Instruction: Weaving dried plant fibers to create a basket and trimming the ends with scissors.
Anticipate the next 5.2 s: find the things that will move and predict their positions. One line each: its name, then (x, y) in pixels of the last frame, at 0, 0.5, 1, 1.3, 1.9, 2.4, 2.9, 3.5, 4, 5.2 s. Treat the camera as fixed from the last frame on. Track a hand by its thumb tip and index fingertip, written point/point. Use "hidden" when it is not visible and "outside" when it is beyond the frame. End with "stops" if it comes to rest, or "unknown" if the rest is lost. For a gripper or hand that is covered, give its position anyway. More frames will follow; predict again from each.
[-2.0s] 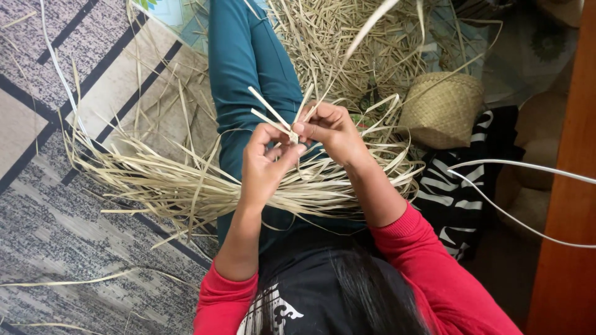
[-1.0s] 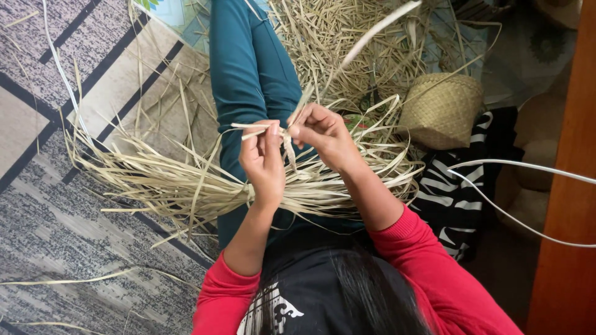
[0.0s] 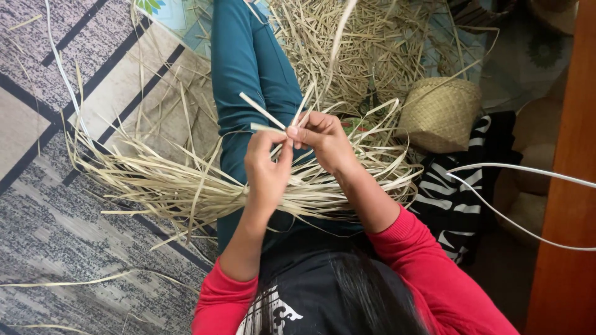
braided fiber strip: (288, 136) (288, 151) (298, 139) (290, 144) (283, 142) (287, 140) (285, 141) (293, 142) (287, 148) (288, 117)
left hand: (289, 138)/(286, 139) (287, 147)/(283, 138) (297, 148)/(297, 136) (283, 138)/(289, 144) (278, 135)/(278, 136) (287, 139)/(284, 143) (285, 138)/(282, 143) (288, 140)/(291, 138) (291, 146)/(284, 142) (290, 121)/(283, 121)
right hand: (286, 131)/(289, 130) (289, 149)/(291, 142) (294, 139)/(299, 133) (285, 143)/(291, 133) (291, 134)/(294, 128) (293, 142)/(297, 130) (288, 138)/(290, 137) (293, 131)/(294, 137) (288, 151)/(291, 146) (290, 108)/(299, 109)

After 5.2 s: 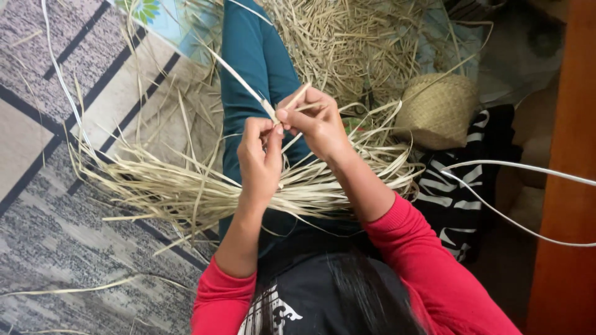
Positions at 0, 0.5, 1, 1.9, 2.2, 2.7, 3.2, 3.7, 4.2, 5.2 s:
braided fiber strip: (277, 122) (278, 77) (284, 74) (276, 86) (272, 87) (261, 100) (268, 92) (272, 102) (278, 114) (273, 127)
left hand: (279, 126)/(273, 126) (280, 76)/(292, 90) (290, 79)/(298, 90) (266, 68)/(277, 64) (258, 61)/(265, 53) (237, 85)/(244, 79) (259, 80)/(266, 74) (267, 88)/(273, 84) (272, 111)/(276, 110) (268, 123)/(269, 121)
right hand: (278, 114)/(287, 114) (280, 67)/(284, 72) (286, 72)/(287, 68) (285, 96)/(279, 97) (273, 107)/(272, 103) (281, 108)/(278, 125) (281, 105)/(274, 98) (279, 107)/(277, 105) (285, 116)/(284, 114) (280, 139)/(282, 127)

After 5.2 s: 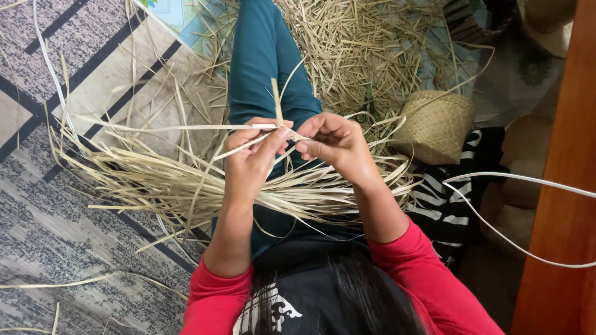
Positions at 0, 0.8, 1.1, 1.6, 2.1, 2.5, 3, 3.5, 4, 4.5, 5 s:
braided fiber strip: (292, 135) (301, 145) (298, 141) (296, 151) (300, 146) (307, 133) (305, 141) (299, 138) (303, 140) (306, 144) (297, 145)
left hand: (288, 131)/(289, 129) (297, 143)/(300, 138) (295, 139)/(291, 137) (293, 145)/(290, 146) (296, 141)/(297, 143) (306, 140)/(302, 134) (300, 141)/(299, 138) (299, 141)/(296, 143) (299, 145)/(298, 150) (304, 147)/(304, 150) (293, 144)/(297, 151)
right hand: (297, 147)/(300, 135) (304, 152)/(304, 146) (306, 141)/(306, 141) (300, 157)/(299, 153) (306, 138)/(308, 135) (314, 123)/(318, 122) (310, 127)/(319, 128) (303, 141)/(309, 132) (306, 138)/(309, 121) (312, 155)/(311, 140) (316, 165)/(314, 139)

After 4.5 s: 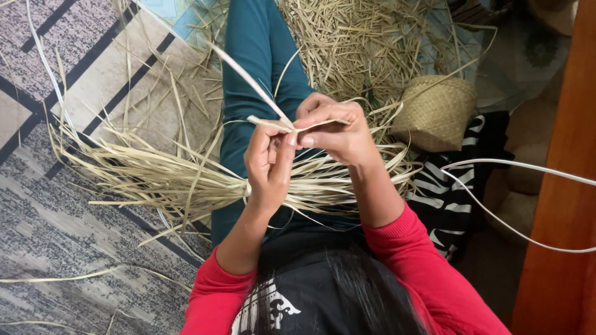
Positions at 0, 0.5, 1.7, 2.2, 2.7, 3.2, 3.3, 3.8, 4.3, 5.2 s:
braided fiber strip: (293, 130) (284, 132) (287, 128) (294, 127) (314, 117) (306, 122) (309, 123) (311, 124) (314, 128) (313, 134)
left hand: (291, 134)/(291, 136) (281, 132)/(285, 139) (281, 132)/(287, 133) (294, 145)/(295, 135) (308, 138)/(311, 126) (311, 132)/(303, 122) (311, 136)/(304, 126) (304, 134)/(308, 118) (300, 155)/(296, 134) (292, 142)/(300, 143)
right hand: (300, 141)/(299, 127) (303, 152)/(301, 125) (288, 113)/(288, 114) (298, 101)/(295, 104) (322, 92)/(321, 96) (315, 97)/(316, 100) (319, 101)/(320, 101) (318, 106)/(316, 108) (339, 93)/(341, 95) (328, 103)/(328, 105)

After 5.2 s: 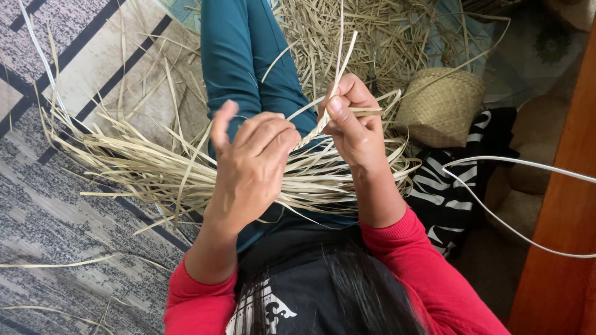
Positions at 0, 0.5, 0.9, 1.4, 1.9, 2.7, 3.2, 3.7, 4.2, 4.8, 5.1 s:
braided fiber strip: (314, 131) (315, 141) (290, 132) (287, 89) (299, 55) (268, 42) (235, 54) (250, 55) (253, 50) (270, 70) (274, 71)
black-handled scissors: (376, 91) (376, 91) (376, 91) (375, 89) (374, 86) (515, 17) (368, 71) (333, 82) (320, 83) (320, 93) (319, 96)
left hand: (292, 139)/(300, 141) (307, 155)/(312, 157) (297, 150)/(294, 142) (284, 70)/(282, 79) (292, 34)/(291, 33) (248, 16)/(245, 19) (206, 25)/(207, 38) (228, 30)/(229, 40) (246, 32)/(249, 47) (259, 45)/(260, 56) (263, 46)/(261, 59)
right hand: (331, 99)/(331, 100) (325, 103)/(324, 104) (301, 130)/(294, 125) (358, 47)/(364, 51) (373, 98)/(383, 96) (482, 51)/(519, 27) (373, 85)/(389, 53) (353, 89)/(353, 70) (332, 93)/(337, 73) (330, 98)/(335, 78) (336, 100)/(336, 84)

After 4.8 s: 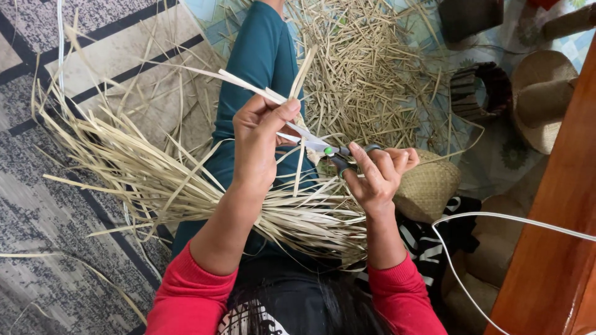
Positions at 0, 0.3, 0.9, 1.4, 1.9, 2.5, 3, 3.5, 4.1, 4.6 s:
braided fiber strip: (297, 126) (301, 127) (298, 124) (301, 129) (304, 142) (290, 178) (292, 153) (309, 150) (307, 159) (309, 160)
black-handled scissors: (330, 152) (328, 153) (351, 140) (360, 145) (362, 147) (369, 152) stops
left hand: (295, 103)/(291, 111) (298, 105)/(292, 113) (287, 95)/(284, 107) (298, 107)/(295, 108) (312, 131)/(306, 131) (295, 154)/(289, 149) (301, 151)/(298, 133) (299, 164)/(298, 160) (294, 170)/(302, 166) (297, 172)/(297, 168)
right hand: (340, 161)/(350, 147) (343, 163)/(349, 150) (349, 160)/(361, 144) (357, 155)/(354, 153) (306, 148)/(304, 146) (294, 165)/(285, 159) (292, 157)/(295, 161) (305, 158)/(307, 167) (303, 163)/(307, 171) (309, 162)/(309, 166)

